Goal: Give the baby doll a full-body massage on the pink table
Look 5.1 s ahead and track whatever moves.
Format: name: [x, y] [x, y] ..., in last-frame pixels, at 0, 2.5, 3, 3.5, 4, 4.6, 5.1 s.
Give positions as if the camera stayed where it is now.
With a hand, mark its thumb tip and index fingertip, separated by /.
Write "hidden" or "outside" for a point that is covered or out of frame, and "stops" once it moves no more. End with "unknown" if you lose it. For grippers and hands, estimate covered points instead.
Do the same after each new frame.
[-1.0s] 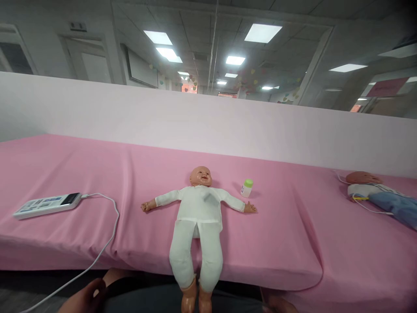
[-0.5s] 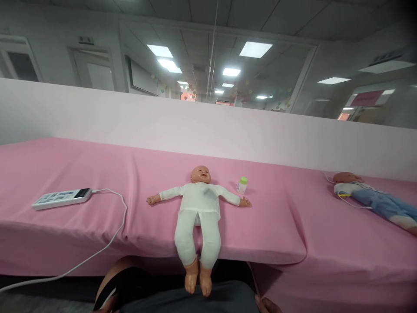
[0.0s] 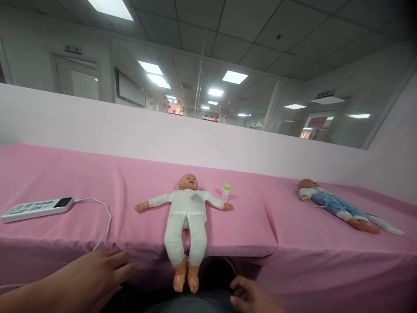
baby doll in white outfit: [188, 210] [189, 221] [190, 230] stops
right hand: [231, 302]/[230, 293] [196, 181]/[195, 179] [195, 186]/[197, 185] stops

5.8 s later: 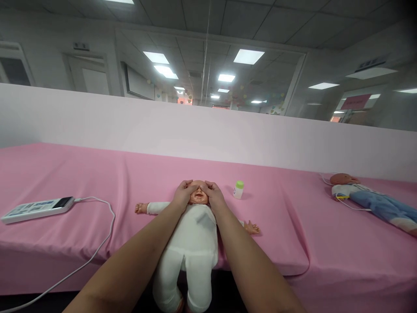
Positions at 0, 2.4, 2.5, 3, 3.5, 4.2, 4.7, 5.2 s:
baby doll in white outfit: [195, 235] [195, 235] [195, 235] [195, 237] [193, 236] [196, 222] stops
left hand: [198, 186]/[193, 182] [196, 184]/[194, 182] [198, 186]/[194, 183] [196, 184]/[195, 182] [194, 199]/[192, 188] [198, 190]/[192, 180] [198, 190]/[193, 181] [193, 186]/[191, 181]

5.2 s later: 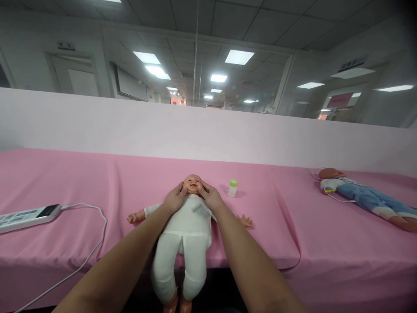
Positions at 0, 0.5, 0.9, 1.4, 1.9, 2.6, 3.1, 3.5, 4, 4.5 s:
right hand: [198, 188]/[199, 180] [195, 190]/[201, 179] [199, 186]/[200, 180] [195, 192]/[200, 181] [196, 189]/[199, 181] [198, 186]/[198, 181] [193, 193]/[198, 182] [197, 187]/[197, 182] [192, 194]/[199, 183] [198, 188]/[199, 182]

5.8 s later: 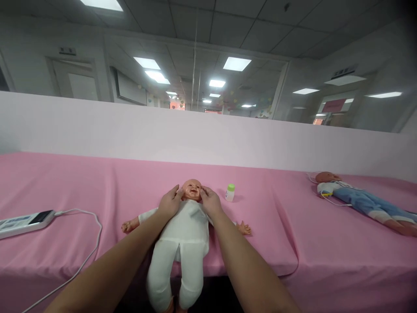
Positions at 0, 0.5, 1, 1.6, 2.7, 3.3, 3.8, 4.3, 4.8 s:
right hand: [201, 189]/[200, 187] [228, 190]/[228, 178] [234, 194]/[231, 184] [225, 190]/[227, 180] outside/[142, 242] outside/[134, 260] outside/[143, 255] [181, 263]/[187, 219] [183, 276]/[178, 239]

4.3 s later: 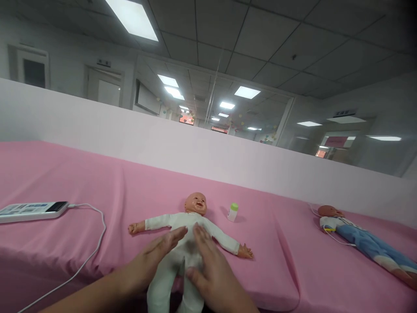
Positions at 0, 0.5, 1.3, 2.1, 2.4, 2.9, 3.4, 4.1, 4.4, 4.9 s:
left hand: [168, 233]/[181, 227] [186, 248]/[192, 229] [194, 271]/[207, 240] [185, 221]/[186, 212] [184, 223]/[185, 213] [182, 224]/[183, 215] [203, 236]/[207, 224] [187, 218]/[191, 213] [186, 219]/[189, 214] [183, 222]/[185, 214]
right hand: [186, 272]/[195, 229] [186, 287]/[183, 248] [204, 232]/[204, 221] [204, 245]/[208, 227] [181, 264]/[182, 234] [208, 225]/[205, 225] [208, 226]/[205, 225] [184, 281]/[177, 259] [189, 246]/[191, 221] [203, 229]/[202, 223]

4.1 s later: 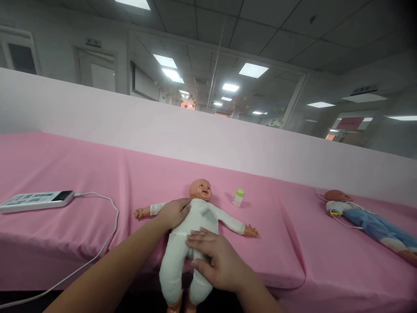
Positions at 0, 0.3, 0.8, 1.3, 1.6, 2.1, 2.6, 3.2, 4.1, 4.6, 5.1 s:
left hand: [191, 205]/[195, 200] [190, 206]/[194, 201] [188, 209]/[189, 201] [206, 234]/[210, 218] [197, 209]/[199, 200] [190, 205]/[192, 198] [189, 206]/[192, 199] [161, 212]/[167, 206] [162, 188]/[156, 184] [157, 195]/[154, 192] [155, 195]/[156, 193]
right hand: [191, 266]/[183, 246] [194, 232]/[195, 208] [208, 215]/[206, 209] [209, 215]/[208, 210] [209, 216]/[206, 207] [182, 260]/[179, 234] [204, 214]/[206, 205] [246, 234]/[246, 234] [246, 205]/[246, 207] [241, 208]/[244, 212] [242, 209]/[244, 211]

